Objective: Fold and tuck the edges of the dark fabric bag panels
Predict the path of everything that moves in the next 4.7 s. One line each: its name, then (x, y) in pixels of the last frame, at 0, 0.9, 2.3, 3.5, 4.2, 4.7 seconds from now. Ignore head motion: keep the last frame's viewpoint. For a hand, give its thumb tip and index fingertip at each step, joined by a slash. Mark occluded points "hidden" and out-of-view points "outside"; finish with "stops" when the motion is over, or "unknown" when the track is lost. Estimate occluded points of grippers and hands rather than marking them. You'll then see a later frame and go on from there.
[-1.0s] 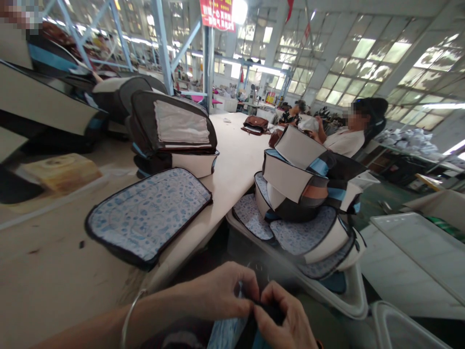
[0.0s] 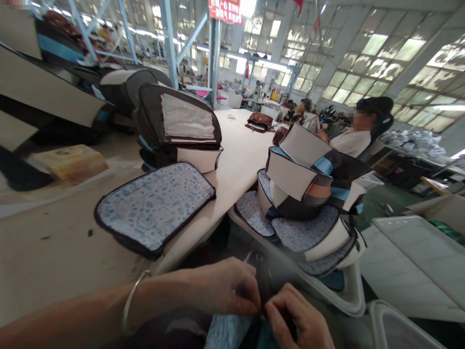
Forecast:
dark bag panel with blue trim and metal ring: (248, 318) (249, 315) (269, 322) (270, 320) (264, 310) (264, 292)
left hand: (255, 319)/(259, 321) (267, 318)/(257, 319) (254, 330)/(258, 328) (252, 334)/(258, 337) (264, 320)/(248, 322) (239, 328)/(246, 326)

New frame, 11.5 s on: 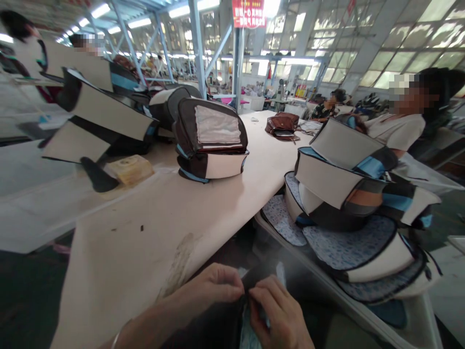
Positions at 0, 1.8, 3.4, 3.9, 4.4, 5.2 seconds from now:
flat dark-edged panel with blue patterned lining: (251, 312) hidden hidden (251, 289) (249, 291) (247, 293)

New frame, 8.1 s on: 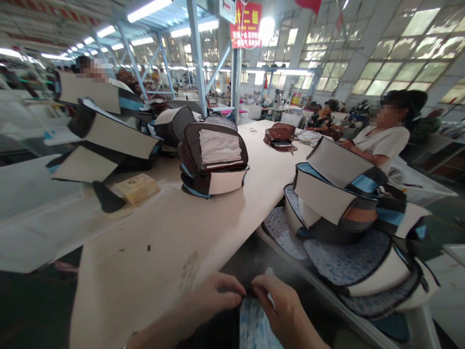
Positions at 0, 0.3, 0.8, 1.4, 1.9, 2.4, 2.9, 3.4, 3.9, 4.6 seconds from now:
left hand: (240, 301)/(245, 297) (235, 298)/(241, 297) (230, 301)/(238, 297) (236, 293)/(234, 304) (238, 301)/(240, 311) (236, 307)/(241, 303) (237, 309)/(243, 306) (237, 306)/(241, 302) (237, 310)/(242, 305) (239, 309)/(244, 307)
right hand: (260, 288)/(253, 295) (260, 296)/(256, 293) (254, 297)/(249, 292) (247, 301)/(238, 302) (251, 300)/(246, 312) (254, 296)/(246, 300) (253, 298)/(245, 307) (253, 301)/(246, 304) (255, 295)/(249, 305) (256, 297)/(247, 306)

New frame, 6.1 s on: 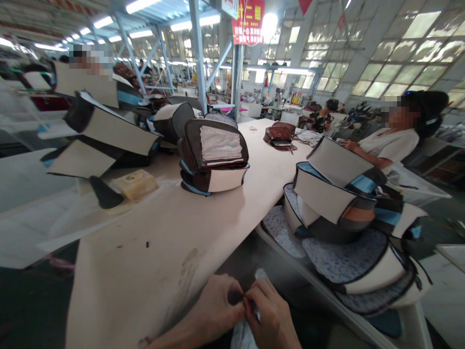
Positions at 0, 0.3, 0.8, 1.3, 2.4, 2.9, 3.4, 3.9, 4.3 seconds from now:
flat dark-edged panel with blue patterned lining: (243, 316) (244, 317) (242, 316) (238, 318) (241, 323) (238, 323) (236, 326) stops
left hand: (244, 303)/(244, 303) (239, 305)/(244, 304) (229, 301)/(238, 294) (229, 297)/(235, 295) (224, 321)/(229, 328) (233, 300)/(219, 321) (230, 319)/(226, 333) (227, 313)/(225, 326) (232, 309)/(228, 326)
right hand: (252, 299)/(246, 307) (259, 291)/(251, 304) (246, 295)/(237, 296) (245, 297)/(239, 299) (253, 316)/(247, 309) (246, 316)/(239, 319) (244, 317)/(235, 323) (242, 318)/(232, 315) (241, 315)/(235, 320)

